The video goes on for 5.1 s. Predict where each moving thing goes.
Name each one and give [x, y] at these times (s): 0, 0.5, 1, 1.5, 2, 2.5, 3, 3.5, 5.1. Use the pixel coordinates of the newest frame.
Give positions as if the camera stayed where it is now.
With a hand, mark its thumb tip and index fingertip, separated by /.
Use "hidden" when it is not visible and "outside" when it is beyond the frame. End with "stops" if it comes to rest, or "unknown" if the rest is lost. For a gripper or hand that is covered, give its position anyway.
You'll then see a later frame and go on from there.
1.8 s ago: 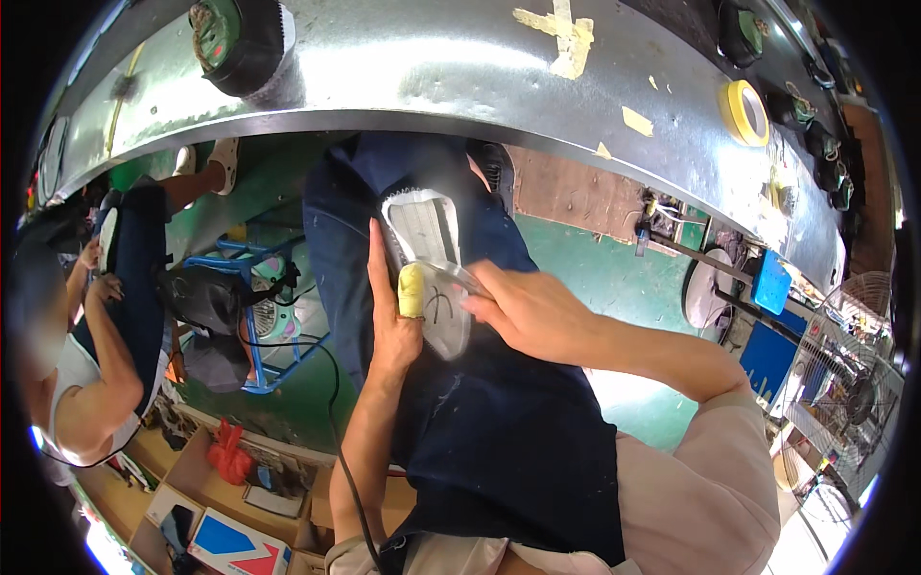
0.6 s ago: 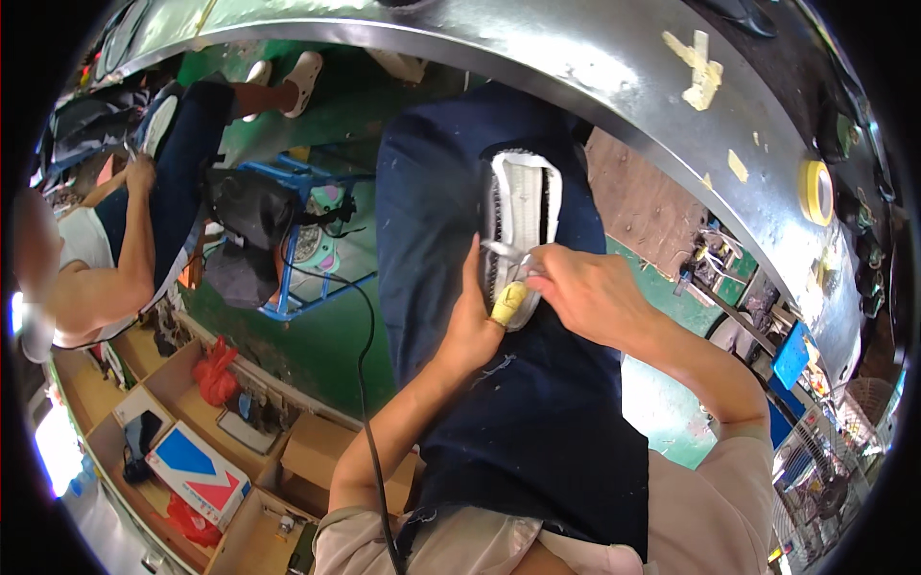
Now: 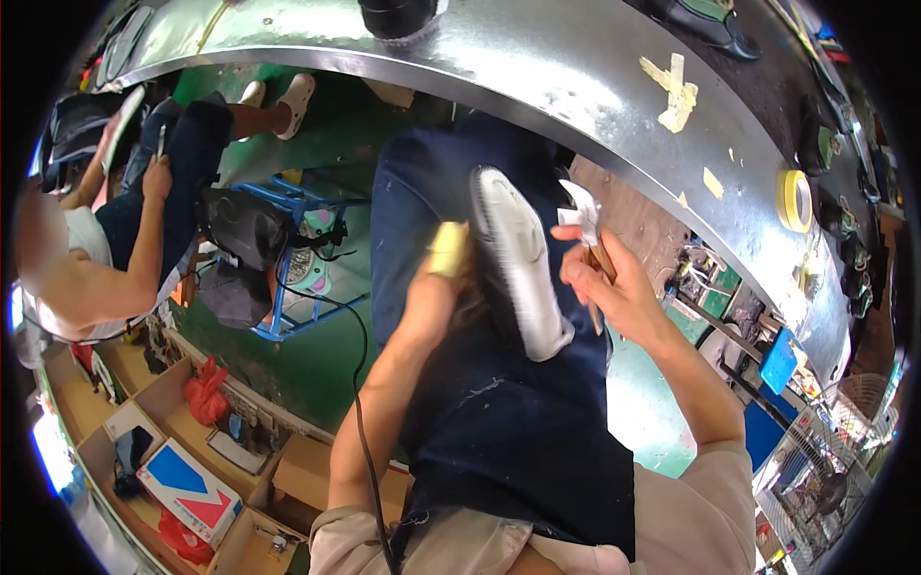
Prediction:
metal lasting pliers: [587, 230] [498, 272] [502, 269] [516, 260] [542, 317] [532, 264] [505, 274] [569, 268] outside
black shoe on green last: [518, 263] [495, 263] [497, 267] [482, 259] [485, 259] [492, 261] [476, 267] [463, 276] outside
left hand: [460, 241]/[470, 225] [459, 248]/[457, 214] [467, 263]/[451, 216] [476, 256]/[460, 221] [501, 307]/[445, 237] [453, 226]/[468, 203] [460, 238]/[448, 216] [406, 242]/[452, 225] [545, 83]/[497, 41]
right hand: [568, 263]/[558, 234] [519, 293]/[523, 279] [529, 294]/[546, 278] [515, 286]/[530, 288] [553, 336]/[569, 336] [535, 262]/[526, 279] [505, 296]/[504, 298] [569, 268]/[544, 275] outside

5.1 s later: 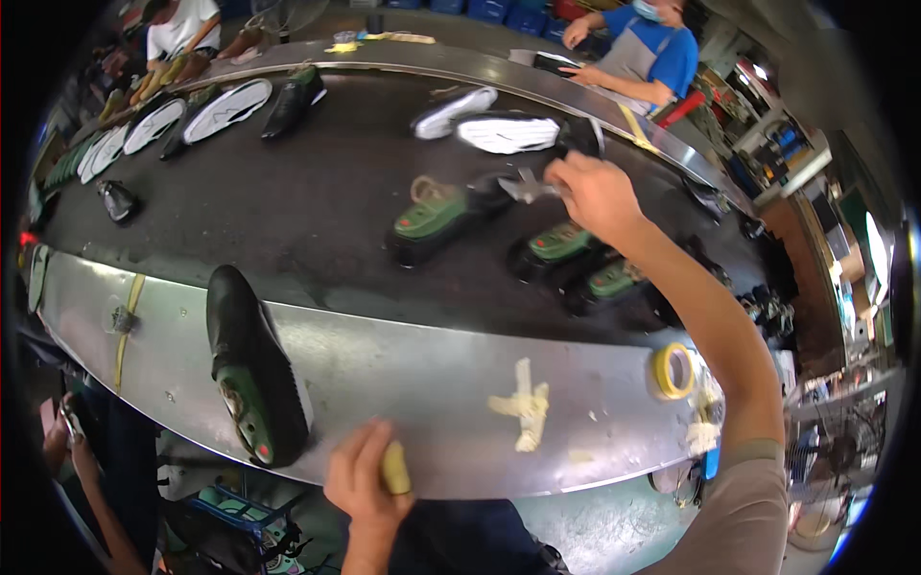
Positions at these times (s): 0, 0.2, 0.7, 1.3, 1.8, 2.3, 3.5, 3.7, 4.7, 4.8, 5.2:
metal lasting pliers: [532, 187] [477, 124] [683, 77] [477, 494] [479, 523] [461, 527] [434, 536] [432, 546] [415, 519] [420, 530] [434, 547]
black shoe on green last: [508, 134] [508, 134] [546, 109] [445, 552] [410, 528] [417, 533] [420, 545] [416, 549] [424, 546] [427, 547] [415, 532]
left hand: [415, 484]/[366, 445] [413, 463]/[399, 439] [403, 453]/[398, 432] [393, 569]/[419, 544] [358, 535]/[403, 519] [397, 523]/[370, 495] [383, 541]/[378, 514] [365, 556]/[378, 521] [398, 540]/[388, 506] [396, 539]/[388, 506] [376, 536]/[374, 510]
right hand: [565, 194]/[560, 186] [476, 137]/[467, 103] [634, 71]/[637, 74] [467, 512]/[458, 520] [468, 542]/[471, 539] [465, 543]/[450, 541] [439, 553]/[447, 543] [443, 558]/[456, 551] [431, 543]/[442, 533] [431, 548]/[444, 538] [458, 560]/[465, 550]

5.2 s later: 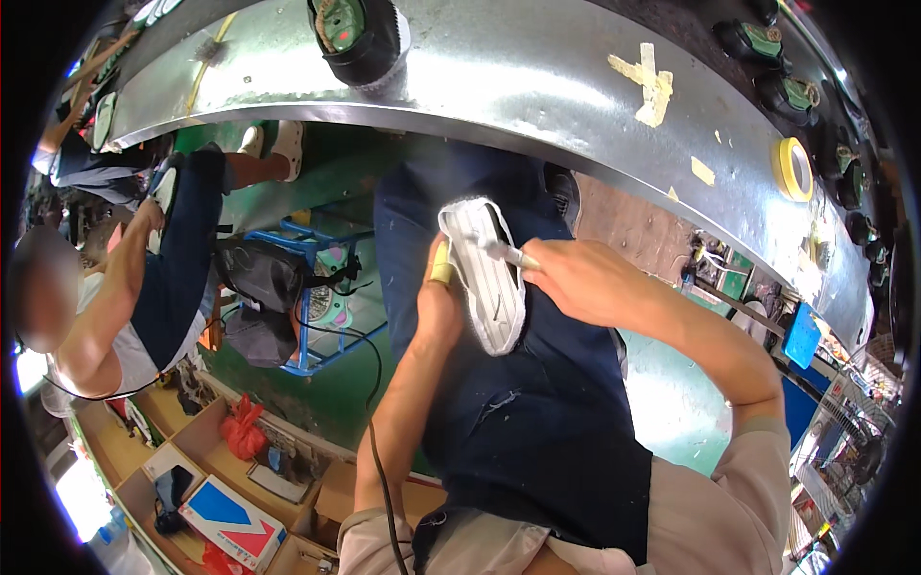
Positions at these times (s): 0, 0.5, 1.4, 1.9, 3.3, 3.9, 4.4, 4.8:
metal lasting pliers: [507, 253] [482, 286] [479, 249] [532, 317] [500, 292] [519, 300] [501, 296] [526, 339]
black shoe on green last: [484, 273] [482, 269] [486, 273] [500, 271] [495, 273] [509, 277] [482, 271] [493, 272]
left hand: [440, 242]/[446, 217] [450, 266]/[441, 227] [482, 282]/[443, 218] [488, 303]/[467, 268] [445, 231]/[463, 204] [468, 272]/[469, 232] [468, 286]/[462, 251] [478, 283]/[457, 244]
right hand: [530, 279]/[541, 270] [524, 305]/[528, 293] [500, 272]/[518, 256] [549, 335]/[569, 322] [513, 308]/[533, 299] [547, 310]/[564, 301] [509, 315]/[512, 316] [534, 354]/[550, 337]

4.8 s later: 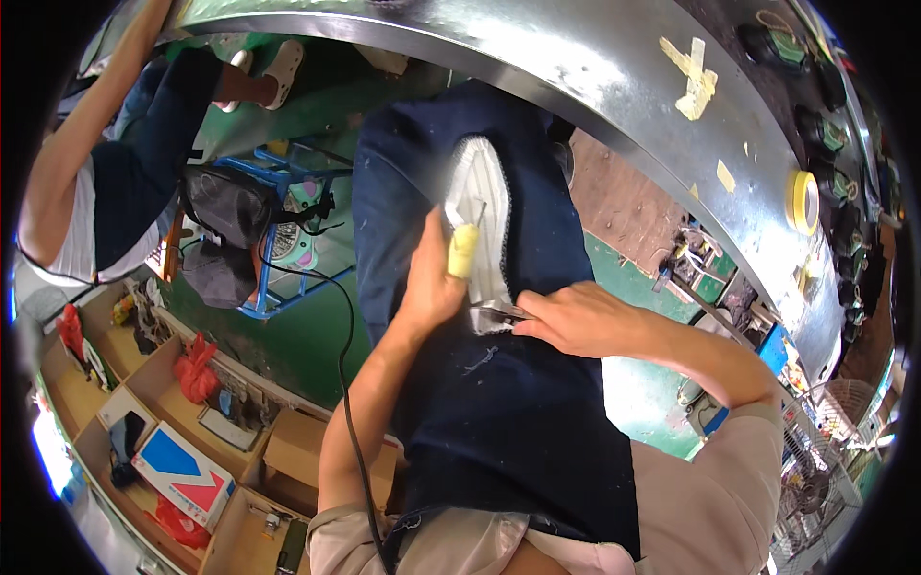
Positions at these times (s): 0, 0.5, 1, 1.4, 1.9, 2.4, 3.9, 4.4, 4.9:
metal lasting pliers: [504, 310] [504, 254] [497, 235] [514, 246] [479, 200] [582, 56] [631, 50] stops
black shoe on green last: [481, 234] [489, 230] [486, 233] [479, 238] [473, 236] [461, 259] [475, 234] [496, 234] [790, 61]
left hand: [463, 243]/[446, 198] [496, 261]/[445, 186] [449, 199]/[478, 198] [448, 204]/[451, 187] [490, 226]/[458, 187] [413, 211]/[480, 222] [449, 233]/[460, 175] [482, 251]/[470, 189] [539, 101]/[518, 43]
right hand: [514, 329]/[532, 313] [522, 281]/[534, 268] [494, 261]/[505, 266] [517, 270]/[522, 284] [498, 227]/[514, 218] [595, 75]/[611, 53] [491, 228]/[461, 223] [486, 313]/[476, 252] [807, 54]/[795, 65]

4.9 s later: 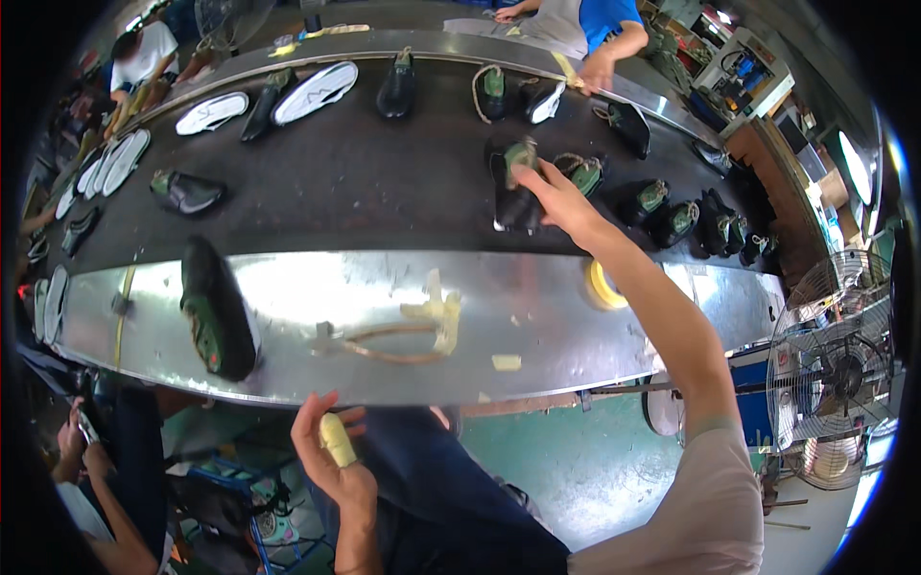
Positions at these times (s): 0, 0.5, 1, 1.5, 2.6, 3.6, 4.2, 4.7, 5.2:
metal lasting pliers: [377, 342] [377, 342] [377, 342] [341, 341] [399, 472] [393, 485] [369, 455] [403, 522] [416, 516]
black shoe on green last: [515, 184] [469, 310] stops
black shoe on green last: [543, 101] [543, 101] [521, 97] [380, 490] [369, 502] [377, 498] stops
left hand: [334, 428]/[309, 393] [324, 351]/[302, 330] [313, 348]/[297, 329] [331, 477]/[372, 459] [348, 473]/[333, 443] [339, 460]/[341, 441] [346, 479]/[325, 449] [357, 504]/[354, 480] [369, 495]/[384, 486]
right hand: [518, 165]/[529, 172] [527, 103]/[553, 117] [583, 115]/[562, 123] [345, 364]/[347, 333] [397, 490]/[391, 492] [412, 502]/[417, 491] [382, 472]/[394, 465] [430, 532]/[438, 515] [431, 526]/[441, 511]

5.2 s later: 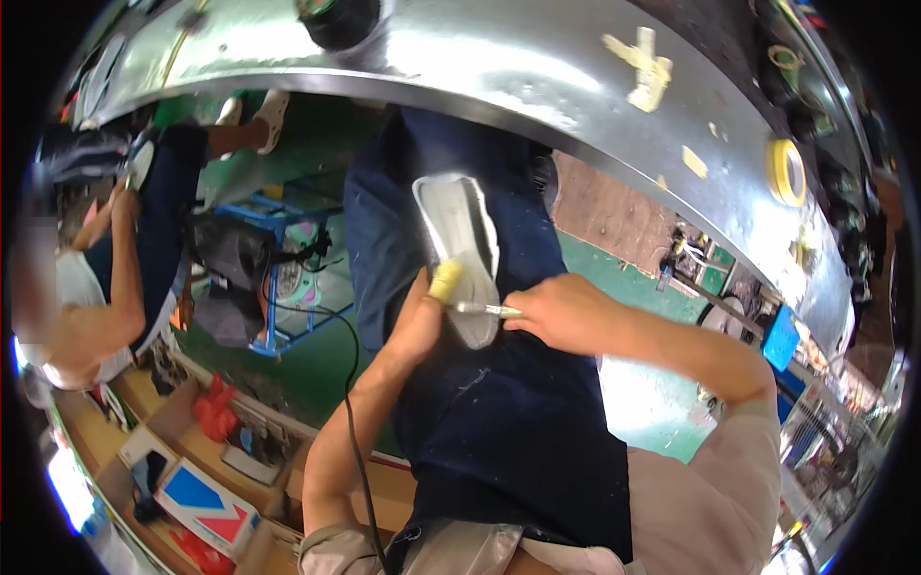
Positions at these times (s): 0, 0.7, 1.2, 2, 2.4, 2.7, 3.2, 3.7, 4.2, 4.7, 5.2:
metal lasting pliers: [489, 309] [511, 242] [471, 214] [531, 182] [523, 189] [528, 198] [519, 270] [510, 274] [484, 274] [507, 256] [527, 317]
black shoe on green last: [459, 259] [474, 247] [457, 251] [462, 310] [463, 304] [443, 310] [478, 255] [483, 258] [476, 259] [465, 247] [470, 252]
left hand: [448, 260]/[463, 258] [434, 264]/[432, 230] [433, 234]/[413, 184] [424, 351]/[414, 288] [389, 297]/[378, 267] [371, 331]/[344, 300] [427, 208]/[450, 199] [433, 242]/[436, 212] [443, 256]/[431, 215] [443, 252]/[418, 210] [482, 294]/[416, 239]
right hand: [509, 328]/[525, 314] [520, 274]/[541, 267] [488, 244]/[511, 235] [527, 195]/[528, 209] [510, 212]/[520, 211] [507, 232]/[524, 217] [526, 292]/[513, 293] [519, 298]/[520, 287] [521, 286]/[539, 275] [511, 281]/[518, 272] [538, 329]/[553, 335]

